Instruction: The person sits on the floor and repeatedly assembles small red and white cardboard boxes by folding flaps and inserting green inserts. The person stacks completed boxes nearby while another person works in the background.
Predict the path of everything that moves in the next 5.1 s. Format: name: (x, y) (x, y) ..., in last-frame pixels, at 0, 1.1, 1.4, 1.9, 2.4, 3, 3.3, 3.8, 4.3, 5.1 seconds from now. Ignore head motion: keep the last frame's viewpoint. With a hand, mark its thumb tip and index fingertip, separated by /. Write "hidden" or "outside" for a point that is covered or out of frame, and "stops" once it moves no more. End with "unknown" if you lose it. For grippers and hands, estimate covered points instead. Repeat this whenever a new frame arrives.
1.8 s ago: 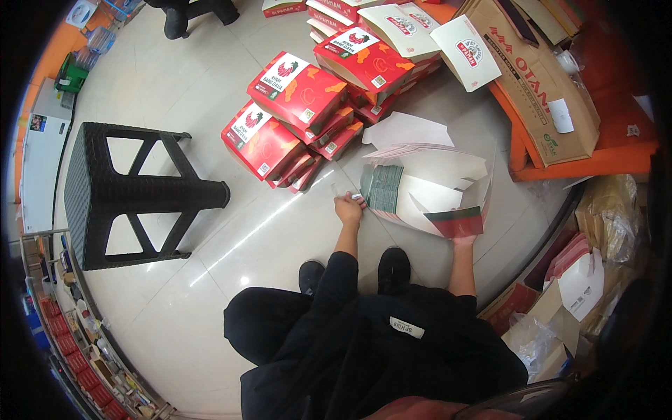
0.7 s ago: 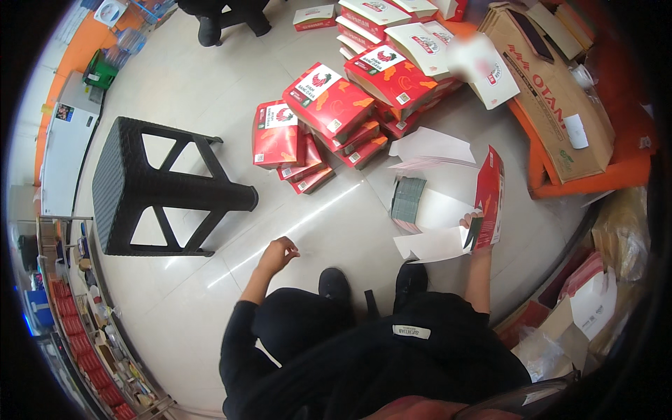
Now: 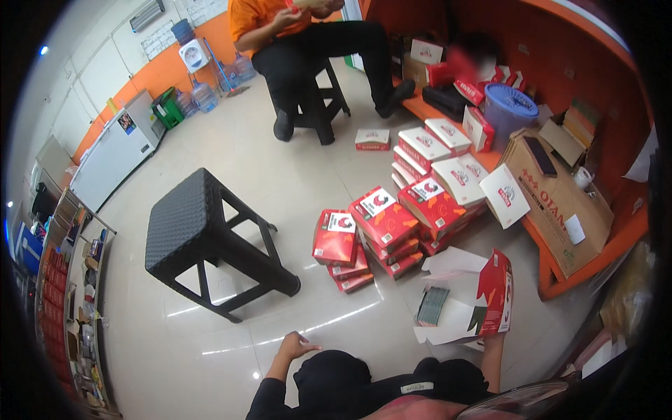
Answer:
red and white cardboard box: (481, 304) (476, 296) (472, 296) (472, 297) (471, 294) (400, 219) (387, 221) (379, 224) (398, 252) (412, 297)
left hand: (320, 348)/(305, 344) (314, 340)/(306, 340) (311, 346)/(298, 347) (263, 341)/(259, 336) (253, 333)/(254, 339) (396, 304)/(390, 260) (397, 313)/(405, 289) (352, 268)/(350, 254) (353, 257)/(363, 259) (369, 267)/(372, 262)
right hand: (506, 306)/(497, 304) (500, 300)/(490, 294) (499, 299)/(489, 293) (497, 300)/(486, 292) (501, 297)/(489, 286) (406, 299)/(419, 303) (393, 305)/(399, 302) (486, 247)/(489, 233) (520, 231)/(466, 220) (447, 300)/(436, 284)

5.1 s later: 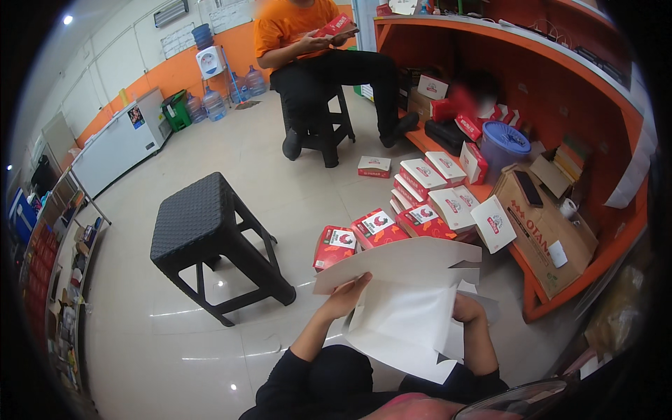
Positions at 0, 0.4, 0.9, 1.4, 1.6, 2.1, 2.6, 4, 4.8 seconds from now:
red and white cardboard box: (404, 304) (413, 268) (387, 289) (366, 263) (352, 266) (350, 286) (354, 285) (374, 324) (374, 322)
left hand: (368, 273)/(370, 272) (364, 280)/(350, 270) (400, 291)/(400, 279) (369, 271)/(377, 263) (368, 274)/(372, 262) (369, 281)/(374, 268) (378, 291)/(379, 278) (365, 353)/(385, 311) (359, 342)/(374, 324)
right hand: (436, 308)/(426, 295) (439, 272)/(437, 270) (402, 281)/(400, 274) (382, 310)/(400, 276) (387, 312)/(408, 286) (417, 295)/(415, 275) (416, 293)/(405, 285) (391, 314)/(403, 305) (384, 319)/(386, 314)

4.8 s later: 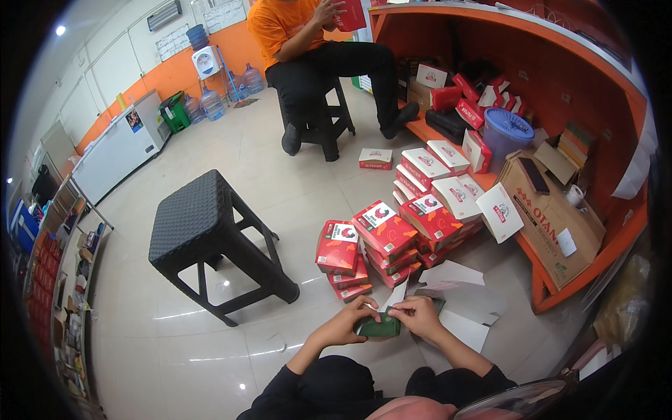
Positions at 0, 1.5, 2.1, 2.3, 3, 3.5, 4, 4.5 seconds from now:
red and white cardboard box: (380, 318) (394, 329) (385, 327) (382, 314) (375, 332) (371, 336) (378, 344) (380, 348)
left hand: (366, 340)/(380, 321) (377, 356)/(387, 343) (340, 306)/(368, 311) (330, 306)/(354, 303) (364, 313)/(367, 317) (366, 314)/(365, 316) (353, 332)/(355, 327) (359, 330)/(367, 318)
right hand: (391, 315)/(393, 309) (402, 340)/(401, 301) (410, 323)/(427, 301) (413, 322)/(429, 300) (401, 337)/(406, 307) (393, 328)/(393, 306) (393, 328)/(391, 331) (398, 326)/(395, 322)

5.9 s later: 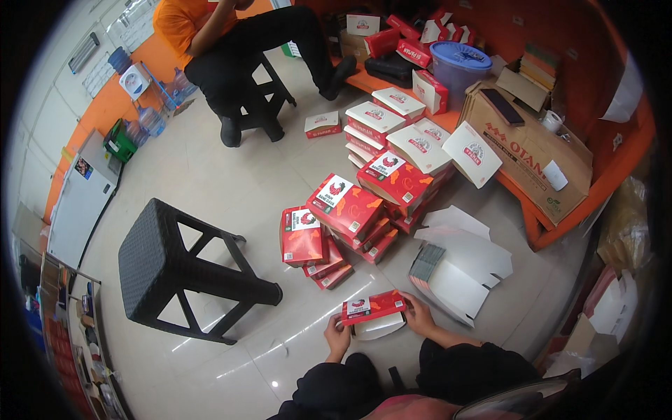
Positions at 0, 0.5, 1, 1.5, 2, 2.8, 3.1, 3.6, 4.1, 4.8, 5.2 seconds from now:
red and white cardboard box: (374, 313) (374, 315) (377, 320) (378, 321) (320, 282) (308, 242) stops
red and white cardboard box: (460, 268) (460, 268) (460, 268) (460, 268) (460, 268) (460, 268) (460, 268) (458, 267) (461, 267) (374, 302) (370, 333)
left hand: (349, 320)/(343, 315) (344, 327)/(345, 315) (348, 322)/(349, 315) (348, 320)/(346, 310) (292, 252)/(290, 245) (286, 253)/(287, 247) (284, 271)/(283, 265) (290, 284)/(291, 278) (306, 301)/(298, 298) (350, 299)/(352, 302) (356, 300)/(357, 300)
right hand: (405, 307)/(402, 294) (405, 311)/(400, 301) (401, 311)/(404, 301) (401, 317)/(407, 304) (360, 284)/(356, 272) (428, 287)/(432, 272) (432, 292)/(435, 285) (430, 271)/(432, 272) (442, 273)/(446, 276) (443, 284)/(441, 277) (406, 323)/(397, 298)

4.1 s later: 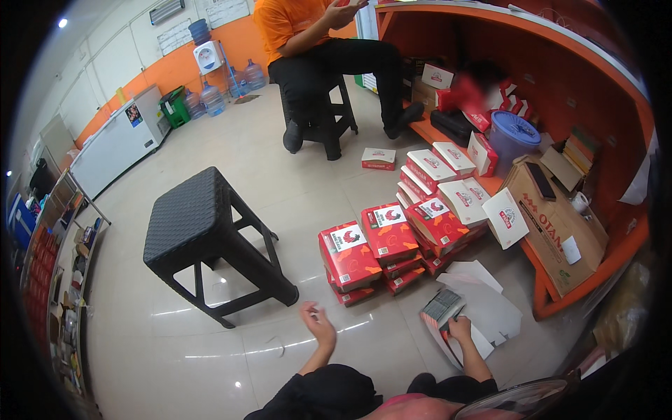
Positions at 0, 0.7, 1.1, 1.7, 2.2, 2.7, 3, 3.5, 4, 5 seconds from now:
red and white cardboard box: (470, 311) (392, 320) (385, 343) (378, 343) (368, 340) (371, 328) (370, 322) (375, 319) (377, 317) (405, 307)
left hand: (322, 309)/(315, 304) (360, 320)/(359, 325) (367, 322)/(364, 325) (390, 351)/(386, 352) (380, 357)/(375, 359) (375, 346)/(377, 342) (377, 343)/(374, 345) (383, 346)/(382, 349) (386, 345)/(387, 349) (385, 349)/(399, 347)
right hand: (448, 320)/(450, 324) (450, 324)/(450, 319) (407, 353)/(404, 330) (391, 346)/(388, 353) (412, 344)/(397, 351) (405, 350)/(413, 339) (399, 351)/(397, 347) (399, 349)/(395, 344) (399, 348)/(398, 343) (416, 325)/(409, 319)

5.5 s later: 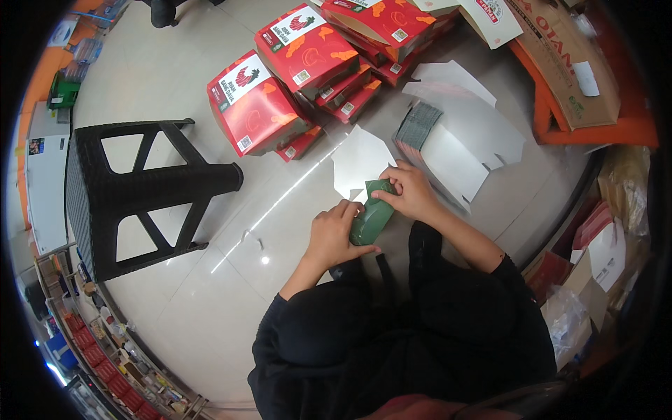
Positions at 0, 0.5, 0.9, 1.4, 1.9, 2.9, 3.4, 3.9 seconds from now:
red and white cardboard box: (364, 189) (365, 192) (369, 197) (371, 207) (378, 219) (379, 219) (362, 200) (363, 203)
left hand: (375, 243)/(361, 212) (373, 235)/(372, 210) (377, 243)/(381, 214) (339, 202)/(334, 184) (310, 189)/(342, 181) (340, 194)/(339, 189) (316, 209)/(316, 195) (336, 220)/(334, 208)
right hand: (377, 197)/(384, 182) (379, 200)/(377, 191) (402, 197)/(399, 182) (397, 180)/(404, 183) (398, 181)/(402, 187) (388, 187)/(386, 185) (409, 184)/(403, 175) (400, 199)/(396, 181)

